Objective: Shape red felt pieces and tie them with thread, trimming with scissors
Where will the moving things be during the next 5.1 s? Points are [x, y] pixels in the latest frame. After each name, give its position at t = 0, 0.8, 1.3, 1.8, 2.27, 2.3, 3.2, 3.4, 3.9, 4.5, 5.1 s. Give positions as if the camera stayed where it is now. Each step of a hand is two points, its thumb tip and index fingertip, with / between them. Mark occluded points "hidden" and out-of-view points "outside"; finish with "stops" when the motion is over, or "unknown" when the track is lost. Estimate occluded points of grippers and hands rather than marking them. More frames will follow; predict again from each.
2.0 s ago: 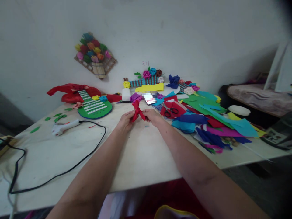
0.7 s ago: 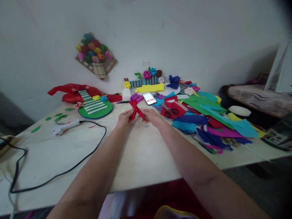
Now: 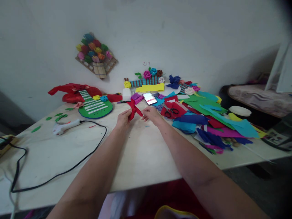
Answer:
left hand: [132, 110]/[133, 109] [133, 110]/[133, 109] [133, 110]/[133, 109] [133, 110]/[133, 109] [136, 112]/[136, 111] [136, 112]/[136, 111] [138, 113]/[138, 112] stops

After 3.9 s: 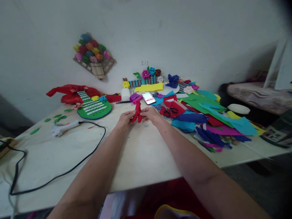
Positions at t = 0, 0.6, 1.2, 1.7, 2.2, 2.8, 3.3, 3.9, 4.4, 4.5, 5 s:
folded red felt strips: [137, 113] [136, 110] [136, 112] [136, 112] [136, 112] [136, 112] [134, 111] [137, 115] [131, 108] stops
left hand: [136, 112]/[136, 112] [136, 111]/[135, 110] [138, 111]/[137, 110] [137, 111]/[137, 111] [135, 112]/[137, 111] [138, 111]/[138, 111] [134, 111]/[135, 111] [136, 114]/[138, 114] [130, 108]/[131, 108] stops
right hand: [140, 114]/[140, 113] [143, 109]/[144, 109] [137, 113]/[139, 113] [136, 113]/[138, 113] [136, 114]/[139, 113] [137, 114]/[139, 114] [142, 107]/[142, 110] [138, 107]/[135, 109] [141, 105]/[136, 112] [138, 107]/[135, 117] [128, 119]/[131, 122]

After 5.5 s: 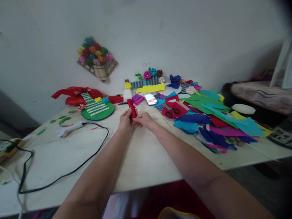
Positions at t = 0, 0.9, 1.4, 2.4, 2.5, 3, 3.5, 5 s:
folded red felt strips: [132, 109] [134, 112] [140, 115] [142, 111] stops
left hand: [132, 108]/[132, 109] [133, 111]/[135, 110] [139, 116]/[141, 116] [145, 113]/[142, 112] [146, 115]/[142, 112] [143, 110]/[142, 113] [144, 112]/[142, 115] [141, 112]/[140, 115]
right hand: [131, 119]/[134, 122] [140, 110]/[141, 114] [144, 115]/[139, 110] [144, 108]/[147, 111] [143, 107]/[147, 110] [143, 107]/[146, 110] [141, 108]/[144, 112] unknown

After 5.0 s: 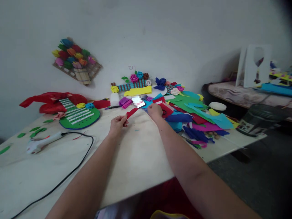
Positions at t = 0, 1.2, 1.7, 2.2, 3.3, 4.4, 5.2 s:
black-handled scissors: hidden [155, 107] [138, 113] [134, 119] stops

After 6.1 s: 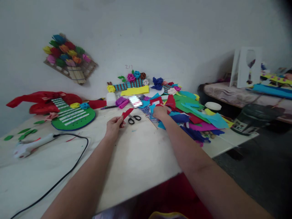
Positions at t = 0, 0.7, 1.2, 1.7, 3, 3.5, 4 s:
right hand: [155, 113]/[155, 113] [152, 104]/[151, 103] [146, 106]/[147, 111] [154, 106]/[155, 103] [143, 108]/[143, 108] [161, 99]/[159, 97] [163, 99]/[161, 101]

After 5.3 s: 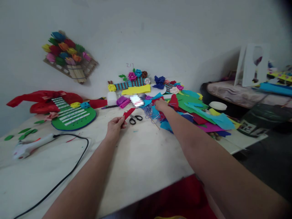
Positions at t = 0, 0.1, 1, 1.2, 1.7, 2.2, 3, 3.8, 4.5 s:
folded red felt strips: [128, 113] [128, 114] [128, 114] [129, 114] [129, 114] [129, 114] [126, 110] [123, 108] [105, 107]
tangle of thin thread: [150, 112] [150, 112] [150, 112] [150, 112] [149, 112] [152, 110] [147, 107] [133, 116] [143, 112]
left hand: [126, 117]/[125, 121] [126, 117]/[125, 121] [126, 117]/[126, 120] [127, 117]/[126, 120] [127, 117]/[126, 121] [126, 117]/[126, 121] [124, 115]/[124, 117] [121, 113]/[121, 115] [104, 112]/[105, 112]

